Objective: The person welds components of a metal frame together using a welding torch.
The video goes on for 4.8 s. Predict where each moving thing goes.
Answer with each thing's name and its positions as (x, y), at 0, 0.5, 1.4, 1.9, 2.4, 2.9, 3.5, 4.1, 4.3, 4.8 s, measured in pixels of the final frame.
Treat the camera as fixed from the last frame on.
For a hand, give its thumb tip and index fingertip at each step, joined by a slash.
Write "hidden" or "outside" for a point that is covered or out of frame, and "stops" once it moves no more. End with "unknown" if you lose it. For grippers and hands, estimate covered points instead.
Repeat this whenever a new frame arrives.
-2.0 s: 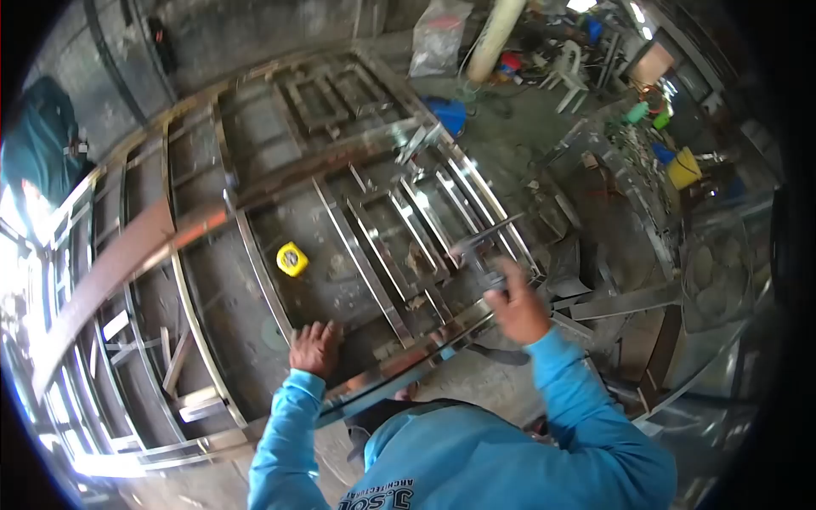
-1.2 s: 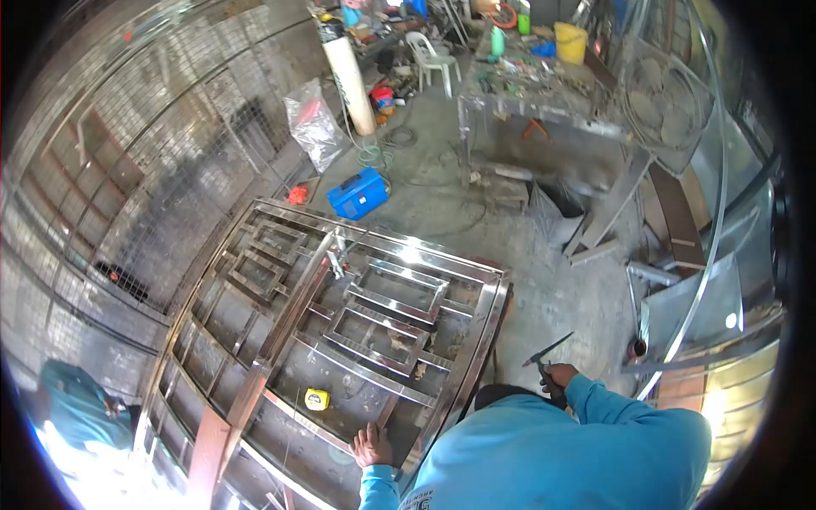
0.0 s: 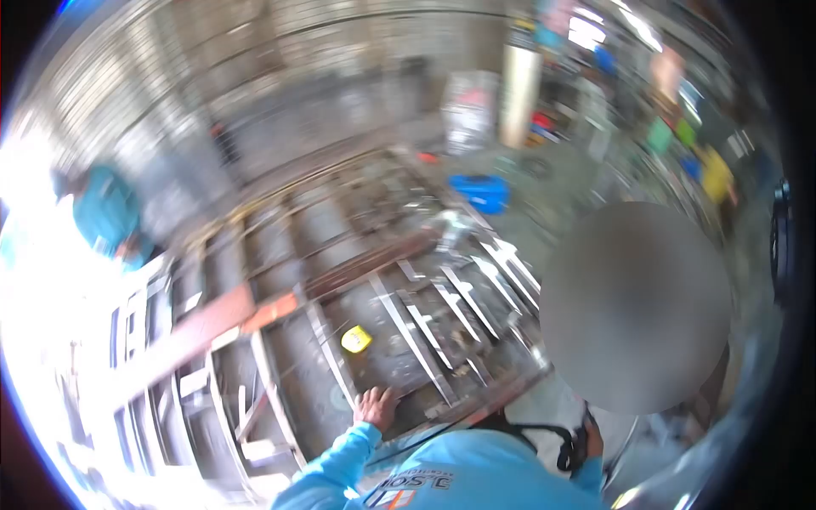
black TIG welding torch: (585, 427) (560, 397) (496, 323) (481, 326) (503, 321) (517, 295) (588, 220) (510, 95) (457, 219) (342, 316)
short stainless steel bar: (408, 389) (408, 389) (408, 389) (392, 394) stops
left hand: (397, 403)/(392, 390) (389, 402)/(390, 384) (394, 399)/(386, 388) (397, 381)/(397, 397) (394, 380)/(403, 385) (401, 375)/(402, 392) (402, 376)/(404, 393) (403, 382)/(407, 395) stops

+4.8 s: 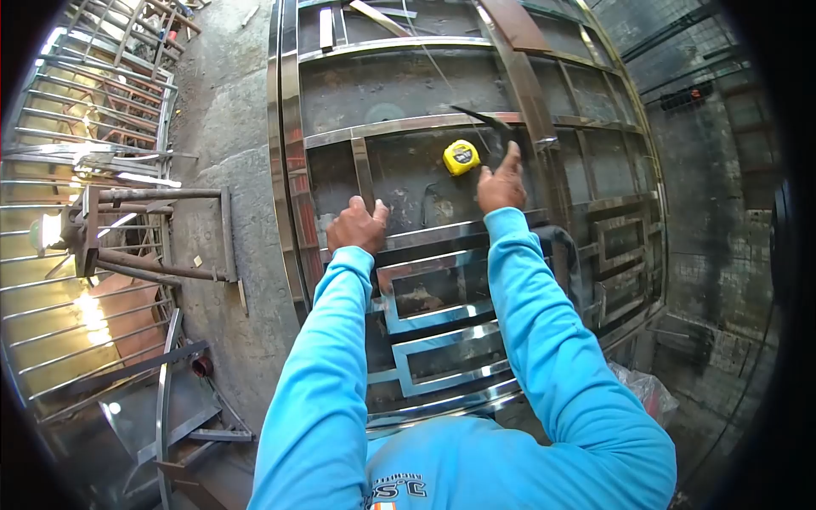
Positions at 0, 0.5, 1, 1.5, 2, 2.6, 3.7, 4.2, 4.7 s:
right hand: (486, 170)/(515, 142) (354, 151)/(372, 145) (351, 152)/(369, 151) (352, 152)/(369, 152) (351, 152)/(370, 150) (350, 160)/(357, 136) (351, 161)/(356, 138) (352, 158)/(356, 137) (470, 132)/(494, 114)

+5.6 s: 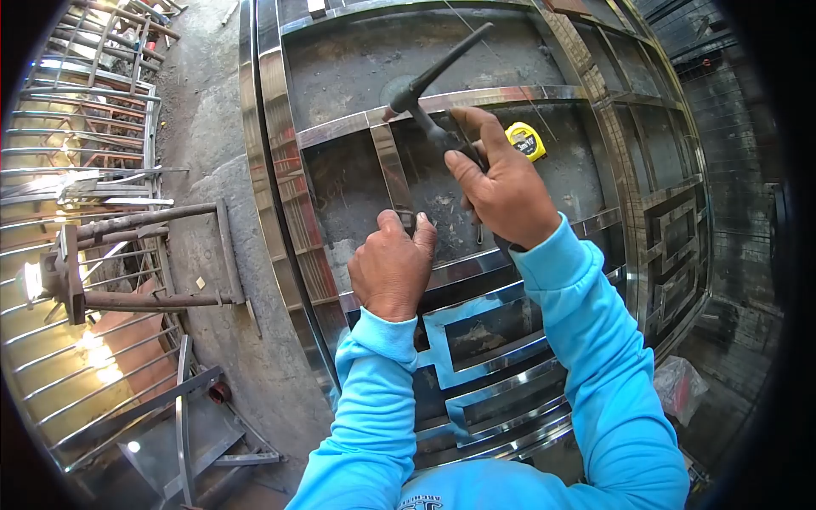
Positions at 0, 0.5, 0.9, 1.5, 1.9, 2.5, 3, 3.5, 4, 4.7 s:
black TIG welding torch: (441, 138) (425, 141) (422, 145) (423, 146) (423, 147) (416, 146) (416, 148) (419, 148) (416, 151) (426, 146)
right hand: (450, 160)/(455, 119) (435, 159)/(438, 122) (431, 162)/(431, 124) (430, 164)/(436, 124) (431, 166)/(436, 128) (427, 167)/(429, 126) (425, 171)/(424, 126) (427, 175)/(433, 128) (424, 175)/(427, 131) (434, 174)/(442, 124)

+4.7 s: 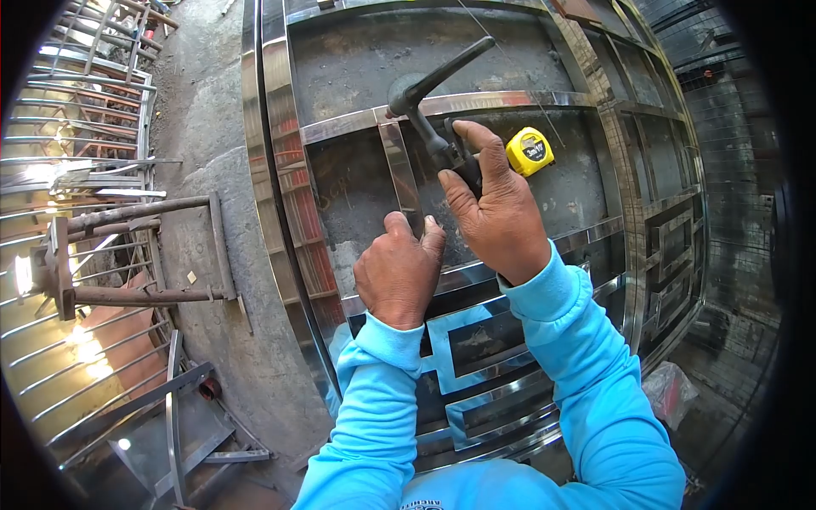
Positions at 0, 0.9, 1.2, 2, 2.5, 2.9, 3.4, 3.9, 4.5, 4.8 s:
black TIG welding torch: (440, 148) (514, 232) (514, 229) (513, 231) (515, 235) (519, 234) (526, 229) (527, 237) stops
short stainless steel bar: (405, 194) (409, 203) (408, 202) (407, 200) (406, 201) (407, 199) (424, 221) (414, 201) stops
left hand: (431, 224)/(402, 235) (439, 228)/(415, 232) (436, 229)/(412, 231) (435, 224)/(396, 251) (436, 226)/(398, 253) (437, 218)/(397, 245) (379, 268)/(415, 245) (403, 240)/(435, 229) (400, 237)/(430, 226) (403, 233)/(430, 225)
right hand: (447, 178)/(459, 127) (518, 258)/(536, 216) (515, 256)/(536, 216) (516, 256)/(536, 215) (517, 256)/(537, 217) (519, 255)/(544, 219) (522, 250)/(552, 224) stops

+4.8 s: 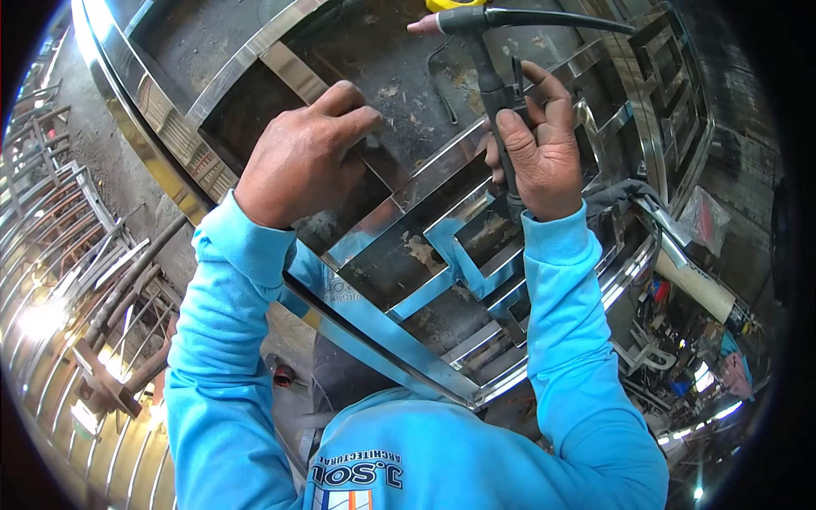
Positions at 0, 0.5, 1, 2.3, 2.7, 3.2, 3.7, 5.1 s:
black TIG welding torch: (495, 92) (496, 91) (495, 92) (493, 92) (498, 93) (500, 239) (486, 227) (480, 231)
left hand: (348, 152)/(372, 128) (345, 151)/(372, 130) (343, 157)/(371, 132) (386, 194)/(375, 129) (377, 175)/(373, 134) (364, 158)/(375, 138) stops
right hand: (501, 112)/(522, 67) (503, 116)/(524, 69) (502, 116)/(525, 67) (502, 119)/(524, 70) (506, 124)/(532, 72) (506, 277)/(519, 219) (496, 262)/(499, 207) (491, 263)/(500, 211)

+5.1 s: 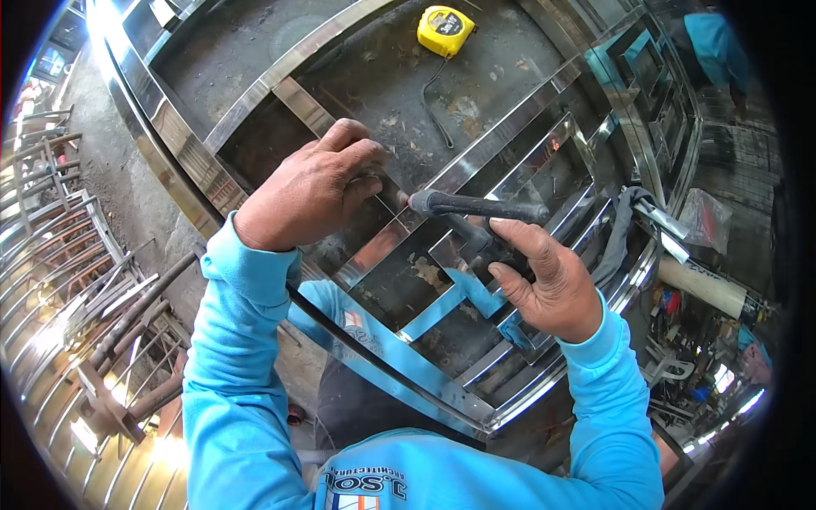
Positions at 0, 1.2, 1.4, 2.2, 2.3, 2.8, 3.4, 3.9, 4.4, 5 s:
black TIG welding torch: (479, 240) (552, 217) (570, 211) (577, 202) stops
left hand: (370, 186)/(380, 162) (373, 197)/(378, 163) (416, 167)/(382, 164) (418, 162)/(374, 177) (419, 164)/(374, 177) (426, 162)/(379, 174) (407, 271)/(395, 221) (369, 149)/(372, 170) (371, 151)/(364, 165) (282, 93)/(298, 88)
right hand: (494, 272)/(495, 216) (553, 243)/(579, 200) (572, 235)/(594, 202) (578, 222)/(592, 198) stops

